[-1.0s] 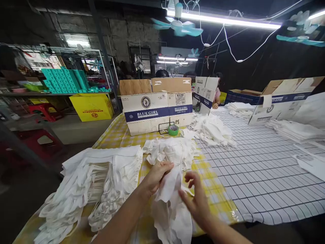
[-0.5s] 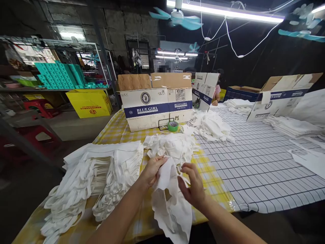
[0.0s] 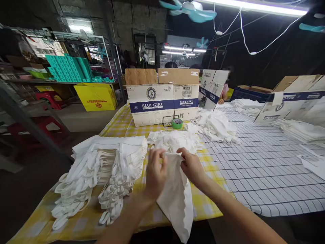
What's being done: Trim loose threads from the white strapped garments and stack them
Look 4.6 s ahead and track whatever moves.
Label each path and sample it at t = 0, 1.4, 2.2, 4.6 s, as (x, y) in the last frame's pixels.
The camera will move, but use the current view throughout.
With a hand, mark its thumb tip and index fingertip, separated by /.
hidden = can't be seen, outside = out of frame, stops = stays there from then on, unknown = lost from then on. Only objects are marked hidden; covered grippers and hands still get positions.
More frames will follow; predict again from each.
white strapped garment: (175, 193) (186, 175) (185, 177) (214, 236)
left hand: (170, 161)/(169, 156) (172, 208)/(174, 197) (182, 161)/(178, 163) (139, 202)/(145, 196)
right hand: (186, 162)/(177, 154) (203, 139)/(203, 146) (219, 136)/(215, 135) (281, 191)/(264, 167)

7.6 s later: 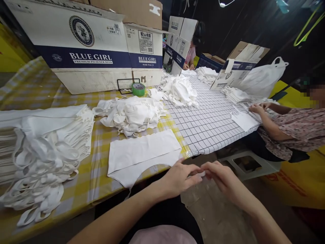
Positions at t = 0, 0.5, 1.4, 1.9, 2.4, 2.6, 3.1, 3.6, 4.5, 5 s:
white strapped garment: (144, 155) (145, 152) (141, 149) (138, 152) (140, 151) (140, 150) (145, 154) (141, 158) (138, 164) (136, 164)
left hand: (201, 178)/(203, 174) (188, 164)/(192, 176) (163, 151)/(163, 152) (162, 151)/(162, 153) (160, 157)/(163, 155) (158, 160)/(162, 155) (141, 157)/(149, 149) (126, 175)/(136, 164) (138, 196)/(152, 180) (155, 218)/(162, 220)
right hand: (209, 172)/(203, 176) (188, 164)/(181, 161) (170, 151)/(169, 151) (166, 148)/(163, 150) (170, 155)/(167, 151) (170, 158)/(167, 155) (180, 192)/(181, 183) (131, 210)/(125, 222) (180, 227)/(172, 211) (162, 199)/(156, 188)

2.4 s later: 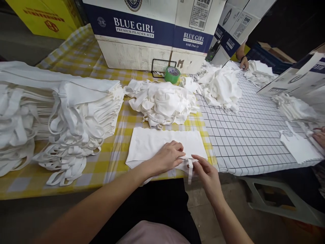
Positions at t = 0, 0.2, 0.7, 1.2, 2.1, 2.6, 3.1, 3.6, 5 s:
white strapped garment: (164, 146) (165, 146) (169, 153) (165, 158) (163, 167) (163, 170) (163, 163) (163, 161) (166, 152)
left hand: (184, 160)/(187, 158) (180, 163)/(186, 158) (165, 155)/(175, 148) (144, 168)/(156, 160) (155, 203)/(174, 190) (172, 243)/outside (166, 214)/(162, 226) (162, 206)/(160, 214) (155, 156)/(156, 157)
right hand: (197, 163)/(192, 156) (199, 170)/(192, 162) (196, 207)/(198, 196) (142, 208)/(134, 216) outside/(188, 233) (184, 223)/(175, 199) (174, 210)/(165, 197) (172, 198)/(166, 196) (163, 156)/(158, 156)

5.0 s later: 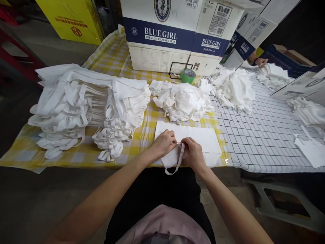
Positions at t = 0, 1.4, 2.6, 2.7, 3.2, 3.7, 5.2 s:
white strapped garment: (189, 141) (189, 142) (196, 128) (198, 120) (146, 44) outside (70, 47)
left hand: (178, 144)/(178, 145) (171, 149)/(179, 148) (167, 112)/(164, 110) (162, 105)/(159, 106) unknown
right hand: (185, 145)/(181, 145) (180, 211)/(177, 189) (245, 119)/(240, 123) (259, 112)/(252, 115) (305, 6)/(281, 14) (113, 37)/(122, 56) (218, 52)/(212, 45)

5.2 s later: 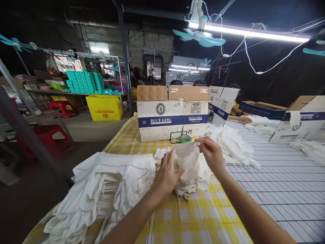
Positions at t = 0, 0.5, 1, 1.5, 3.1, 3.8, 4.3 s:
white strapped garment: (189, 165) (224, 203) outside outside outside outside outside
left hand: (181, 168)/(175, 148) (220, 181)/(216, 180) (178, 206)/(176, 210) (211, 225)/(208, 197) (201, 190)/(194, 188) (116, 208)/(111, 197) outside/(137, 241)
right hand: (201, 145)/(195, 142) (227, 156)/(217, 154) (201, 235)/(202, 227) (206, 208)/(204, 211) (250, 234)/(244, 233) unknown

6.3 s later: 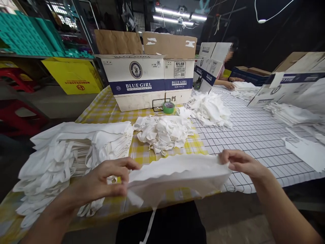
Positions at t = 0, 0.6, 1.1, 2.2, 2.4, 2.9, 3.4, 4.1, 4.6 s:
white strapped garment: (179, 176) (176, 190) (170, 174) (165, 170) (165, 171) (165, 171) (166, 173) (171, 173) (167, 170)
left hand: (126, 191)/(122, 190) (140, 174)/(134, 177) (143, 159)/(146, 152) (190, 187)/(197, 173) (196, 192)/(201, 177) (196, 190)/(202, 177) (204, 198)/(210, 181) (221, 203)/(222, 214) (190, 178)/(190, 175)
right hand: (229, 166)/(229, 166) (208, 164)/(213, 167) (197, 152)/(195, 150) (203, 203)/(201, 199) (206, 211)/(201, 212) outside outside (223, 203)/(218, 199) (205, 181)/(204, 182)

